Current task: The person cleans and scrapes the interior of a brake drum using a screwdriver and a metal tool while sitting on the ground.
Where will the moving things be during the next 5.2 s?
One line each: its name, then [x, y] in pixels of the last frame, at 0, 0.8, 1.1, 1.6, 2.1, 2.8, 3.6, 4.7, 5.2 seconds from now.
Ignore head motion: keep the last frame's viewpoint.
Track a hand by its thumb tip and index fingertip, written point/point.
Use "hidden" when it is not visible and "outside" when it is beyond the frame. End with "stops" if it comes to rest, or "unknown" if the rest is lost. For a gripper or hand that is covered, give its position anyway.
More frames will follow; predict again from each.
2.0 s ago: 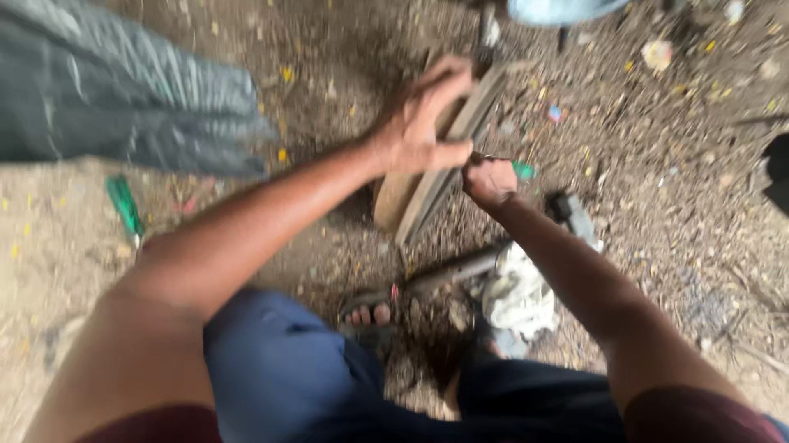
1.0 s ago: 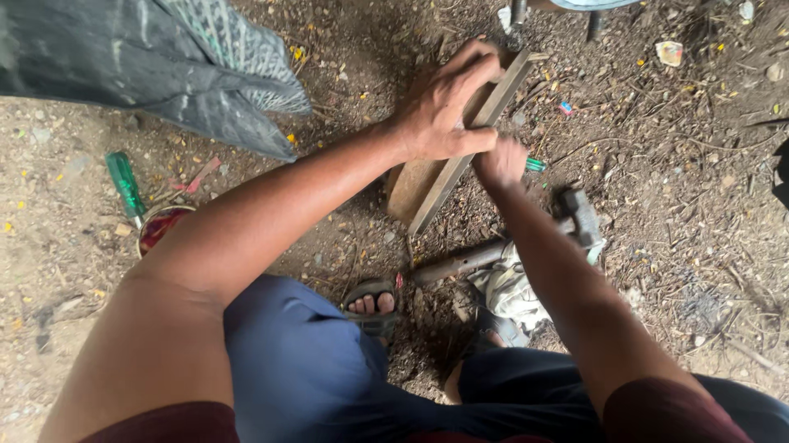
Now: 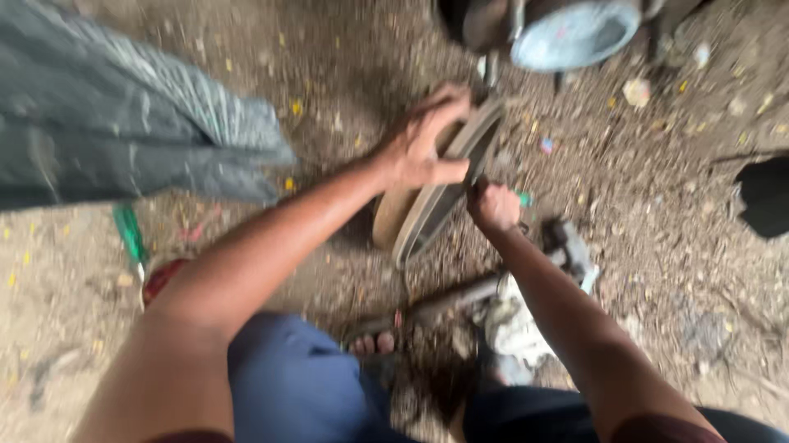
rusty round brake drum: [438, 181] [445, 176] [447, 175] [449, 158] [451, 167] [448, 166] [446, 171] [455, 161] [451, 171]
small dark abrasive scraping piece: [477, 185] hidden hidden hidden [502, 145] [495, 151] [512, 138] [462, 191] [443, 213]
left hand: [461, 166]/[469, 115] [472, 168]/[481, 118] [471, 166]/[480, 115] [478, 156]/[488, 103] [478, 163]/[488, 111] [467, 166]/[476, 112] [481, 155]/[486, 93] [478, 161]/[489, 110] [477, 167]/[490, 113]
right hand: [473, 177]/[481, 175] [469, 173]/[477, 184] [466, 177]/[470, 187] [462, 180]/[466, 184] [482, 167]/[482, 164] [486, 159]/[489, 176] [507, 152]/[512, 167] [449, 194]/[449, 192] [437, 208]/[440, 206]

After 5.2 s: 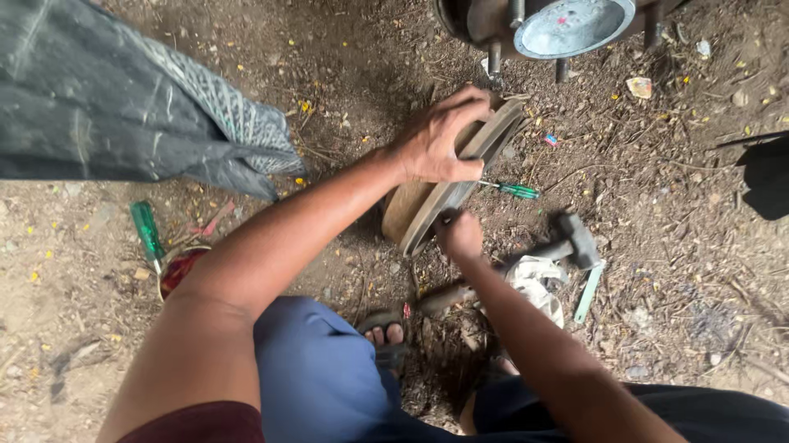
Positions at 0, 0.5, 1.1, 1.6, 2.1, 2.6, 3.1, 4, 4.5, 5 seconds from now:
small dark abrasive scraping piece: [446, 218] [448, 219] [450, 222] [462, 201] [456, 219] [447, 225] [449, 207] [438, 225] [473, 179] [495, 151]
left hand: [476, 169]/[487, 117] [479, 170]/[488, 119] [480, 167]/[490, 114] [477, 160]/[487, 109] [473, 166]/[483, 113] [479, 172]/[488, 118] [483, 168]/[493, 118] [465, 153]/[478, 105] stops
right hand: [440, 214]/[443, 211] [448, 203]/[453, 205] [437, 224]/[441, 220] [452, 202]/[456, 203] [444, 219]/[450, 216] [435, 223]/[439, 219] [433, 218]/[440, 217] [429, 225]/[425, 228] [476, 182]/[484, 184] [489, 172]/[488, 165]

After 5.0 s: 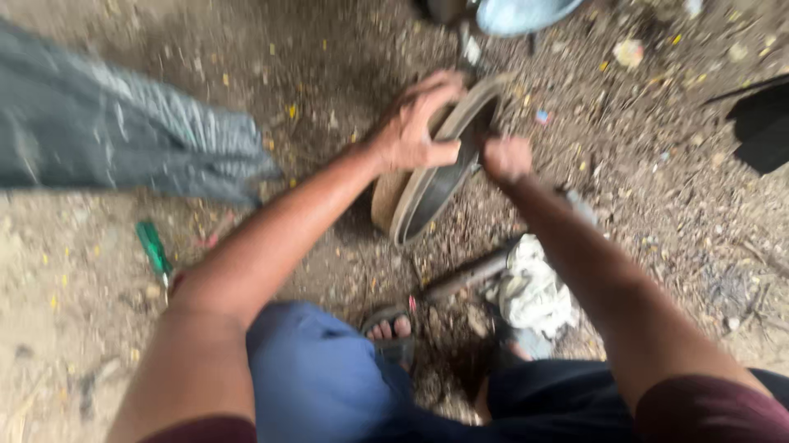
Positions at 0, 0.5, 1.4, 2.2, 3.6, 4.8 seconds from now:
small dark abrasive scraping piece: [487, 143] [494, 147] [484, 157] [499, 121] [483, 158] [461, 211]
left hand: [451, 152]/[459, 101] [449, 165]/[458, 117] [451, 143]/[456, 94] [459, 152]/[461, 96] [461, 159]/[466, 106] [440, 164]/[433, 137]
right hand: [483, 164]/[481, 157] [489, 145]/[491, 145] [479, 159]/[467, 146] [489, 151]/[480, 122] [468, 180]/[476, 188] [431, 222]/[436, 216]

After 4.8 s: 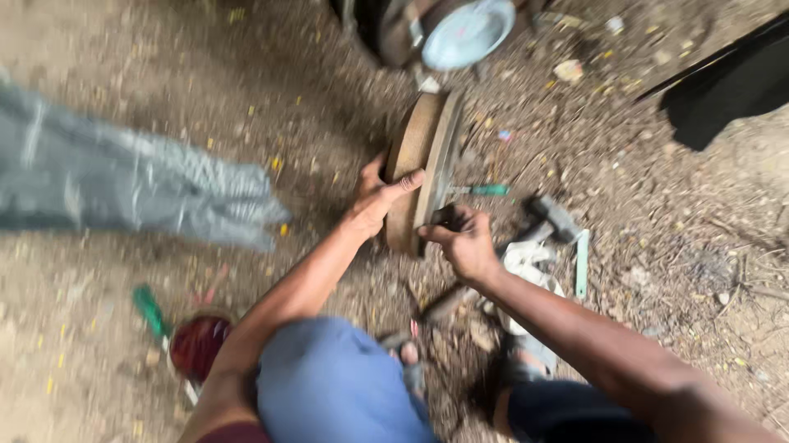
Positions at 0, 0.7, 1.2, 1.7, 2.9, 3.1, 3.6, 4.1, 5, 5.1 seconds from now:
small dark abrasive scraping piece: [451, 218] [467, 213] [484, 167] [485, 193] [468, 207] [467, 175] [457, 197] [458, 210] [452, 193] [441, 220]
left hand: [423, 177]/[414, 154] [468, 146]/[416, 107] [466, 150]/[421, 118] [468, 155]/[422, 111] [453, 147]/[410, 112] [450, 153]/[423, 138] [438, 154]/[410, 133] [448, 156]/[402, 117] [461, 148]/[415, 110] [455, 143]/[424, 112]
right hand: [425, 234]/[429, 227] [460, 215]/[460, 215] [476, 188]/[485, 181] [490, 197]/[493, 196] [480, 212]/[469, 212] [468, 182]/[467, 181] [458, 217]/[451, 204] [458, 215]/[460, 213] [441, 203]/[447, 196] [436, 228]/[443, 220]

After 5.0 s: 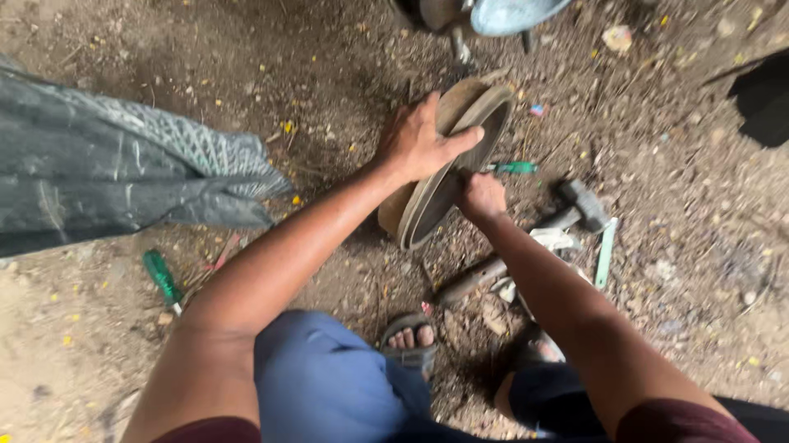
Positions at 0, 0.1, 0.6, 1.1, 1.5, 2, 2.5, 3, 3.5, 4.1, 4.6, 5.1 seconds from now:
small dark abrasive scraping piece: [465, 177] [452, 204] [452, 192] [452, 211] [478, 180] [466, 202] [482, 205] [471, 193] [473, 185] [473, 185] [455, 218] [476, 181]
left hand: [483, 132]/[433, 88] [477, 127]/[444, 91] [481, 133]/[429, 86] [486, 131]/[434, 80] [479, 136]/[431, 89] [478, 141]/[430, 93] [412, 213]/[399, 144] [442, 173]/[423, 128] [490, 138]/[430, 90] [481, 147]/[432, 102] [483, 150]/[433, 103] [485, 151]/[436, 107]
right hand: [453, 187]/[459, 180] [446, 213]/[453, 204] [444, 200]/[456, 196] [445, 202]/[453, 212] [479, 184]/[473, 178] [465, 205]/[473, 209] [460, 213]/[458, 200] [443, 186]/[441, 191] [461, 188]/[468, 188] [469, 187]/[477, 196] [454, 206]/[458, 211] [467, 194]/[470, 196]

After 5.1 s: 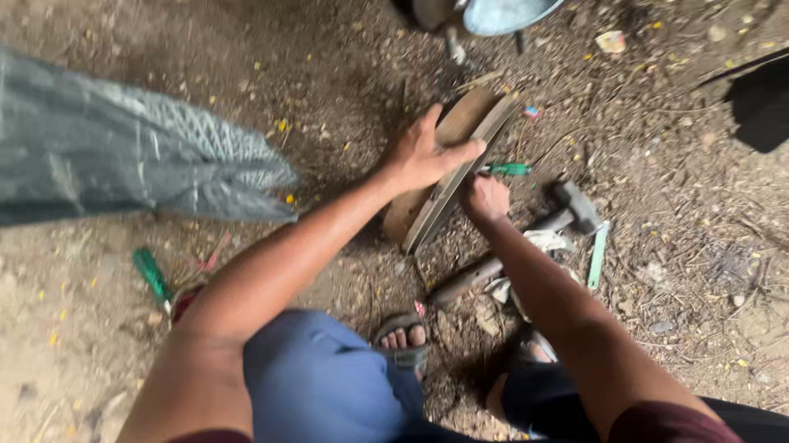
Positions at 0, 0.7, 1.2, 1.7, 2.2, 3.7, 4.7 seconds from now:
rusty round brake drum: [449, 170] [455, 153] [453, 159] [456, 163] [452, 156] stops
small dark abrasive scraping piece: [472, 178] [473, 173] [451, 216] [459, 200] [446, 213] [494, 168] [470, 179]
left hand: [480, 146]/[432, 102] [483, 140]/[437, 94] [484, 135]/[437, 88] [486, 134]/[438, 92] [483, 131]/[432, 85] [488, 133]/[438, 83] [485, 141]/[435, 90]
right hand: [464, 191]/[467, 193] [463, 187]/[468, 194] [444, 217]/[447, 222] [446, 203]/[452, 203] [433, 223]/[432, 217] [497, 143]/[493, 137] [472, 181]/[467, 169]

